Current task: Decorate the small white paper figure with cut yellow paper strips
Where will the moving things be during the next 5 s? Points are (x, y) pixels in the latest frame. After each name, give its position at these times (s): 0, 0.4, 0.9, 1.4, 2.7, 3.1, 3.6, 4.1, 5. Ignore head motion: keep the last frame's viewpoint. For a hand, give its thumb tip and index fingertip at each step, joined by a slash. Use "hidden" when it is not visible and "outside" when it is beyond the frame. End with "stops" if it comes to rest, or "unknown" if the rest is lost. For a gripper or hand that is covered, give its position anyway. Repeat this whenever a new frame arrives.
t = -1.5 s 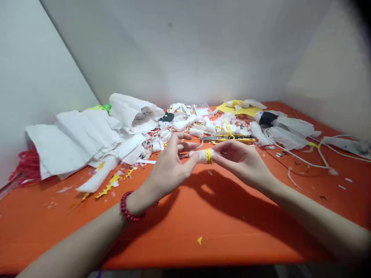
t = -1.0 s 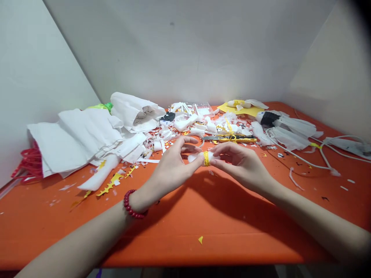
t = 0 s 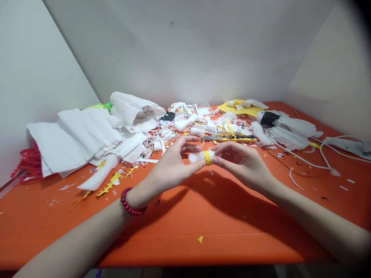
left hand: (207, 160)/(201, 142) (207, 159)/(202, 142) (210, 162)/(202, 143) (208, 164)/(201, 142) (208, 162)/(202, 143) (209, 161)/(203, 142) (211, 164)/(203, 143) (206, 160)/(200, 139) (208, 166)/(204, 155)
right hand: (216, 162)/(216, 157) (215, 161)/(215, 157) (214, 160)/(214, 158) (215, 155)/(216, 157) (216, 153)/(215, 157) (216, 152)/(216, 157) (215, 153)/(214, 160) (217, 154)/(212, 158) (213, 162)/(213, 169)

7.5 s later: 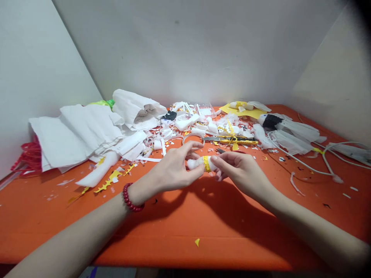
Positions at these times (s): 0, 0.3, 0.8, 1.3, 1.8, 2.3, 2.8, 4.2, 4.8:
small white paper figure with yellow band: (203, 163) (204, 162) (205, 161) (206, 162) (204, 161) (204, 163) (209, 150) (210, 148) (209, 146)
left hand: (203, 165)/(205, 150) (204, 166)/(205, 150) (205, 165)/(207, 148) (207, 167)/(206, 146) (206, 164)/(203, 148) (204, 164)/(204, 150) (203, 155)/(206, 149) (204, 159)/(207, 151) (204, 159)/(204, 147)
right hand: (213, 158)/(211, 168) (214, 157)/(212, 168) (216, 155)/(215, 167) (215, 154)/(214, 168) (215, 161)/(211, 162) (213, 162)/(211, 165) (218, 152)/(217, 153) (214, 158)/(218, 159) (216, 157)/(218, 157)

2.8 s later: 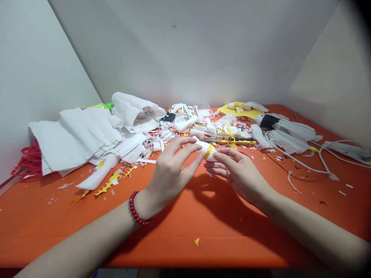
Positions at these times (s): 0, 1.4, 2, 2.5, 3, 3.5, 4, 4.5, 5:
right hand: (215, 153)/(215, 154) (212, 159)/(216, 160) (213, 158)/(216, 158) (213, 159)/(214, 159) (211, 161)/(213, 161) (211, 160)/(213, 160) (213, 158)/(210, 157) stops

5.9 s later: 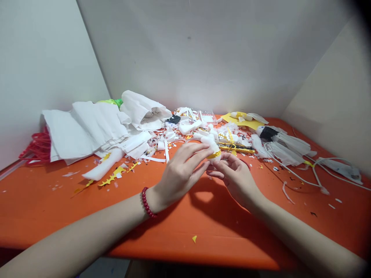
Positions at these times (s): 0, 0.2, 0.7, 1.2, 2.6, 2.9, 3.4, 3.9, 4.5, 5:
small white paper figure with yellow band: (213, 150) (213, 151) (213, 151) (211, 155) (208, 156) (209, 155) (203, 156) (199, 155) stops
left hand: (205, 164)/(215, 153) (205, 164)/(216, 153) (205, 163)/(214, 150) (207, 161)/(211, 145) (202, 164)/(208, 145) (198, 162)/(204, 148) (197, 165)/(195, 156) (195, 161)/(194, 153) (191, 148)/(190, 146) (193, 151)/(194, 149)
right hand: (215, 161)/(217, 161) (213, 163)/(220, 160) (213, 164)/(221, 160) (214, 167)/(217, 162) (218, 165)/(219, 160) (217, 162)/(219, 158) (237, 144)/(235, 142) (255, 132)/(252, 136) (237, 151)/(241, 152) (234, 146)/(233, 146)

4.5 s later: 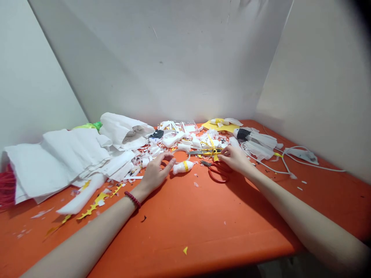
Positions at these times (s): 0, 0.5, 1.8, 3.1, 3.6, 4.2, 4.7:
jagged yellow paper strip: (214, 152) (211, 148) (185, 171) (170, 164) (166, 162) (170, 164) (170, 168)
red-handled scissors: (216, 170) (216, 170) hidden (214, 169) (210, 171) (204, 185) (204, 185)
left hand: (175, 160)/(174, 158) (176, 163)/(177, 161) (175, 154)/(172, 143) (173, 167)/(184, 165) (173, 165)/(183, 160) (180, 162)/(189, 160) (181, 167)/(191, 161)
right hand: (219, 155)/(222, 156) (214, 152)/(214, 152) (200, 166)/(197, 167) (217, 170)/(222, 171) (205, 177)/(206, 174) (194, 187)/(205, 188) (194, 186)/(203, 190)

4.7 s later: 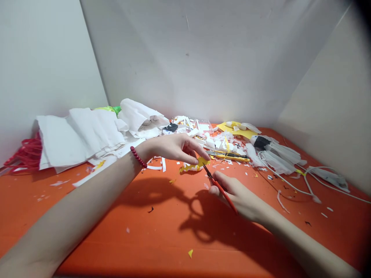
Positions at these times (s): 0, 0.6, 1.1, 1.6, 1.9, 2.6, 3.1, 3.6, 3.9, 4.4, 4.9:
jagged yellow paper strip: (198, 164) (198, 165) (198, 166) (198, 168) (197, 170) (199, 177) (198, 184) (198, 190) (197, 195) (196, 203) (197, 208)
red-handled scissors: (219, 188) (219, 187) (219, 188) (219, 188) (219, 191) (222, 198) (223, 203) (225, 207) (226, 211) (226, 217) (227, 219)
left hand: (198, 164)/(208, 160) (199, 165)/(208, 162) (198, 167)/(208, 163) (196, 169)/(208, 165) (196, 170)/(209, 170) (203, 174)/(209, 171) (204, 181)/(212, 178) (206, 188)/(216, 186) (205, 194)/(218, 192) (205, 204)/(219, 202) (205, 208)/(219, 206)
right hand: (208, 187)/(216, 192) (209, 186)/(216, 193) (209, 188)/(217, 195) (211, 191)/(219, 198) (210, 195)/(223, 200) (211, 203)/(224, 205) (213, 204)/(225, 212) (213, 211)/(226, 219) (214, 211)/(227, 222) (218, 229)/(233, 223) (217, 232)/(233, 226)

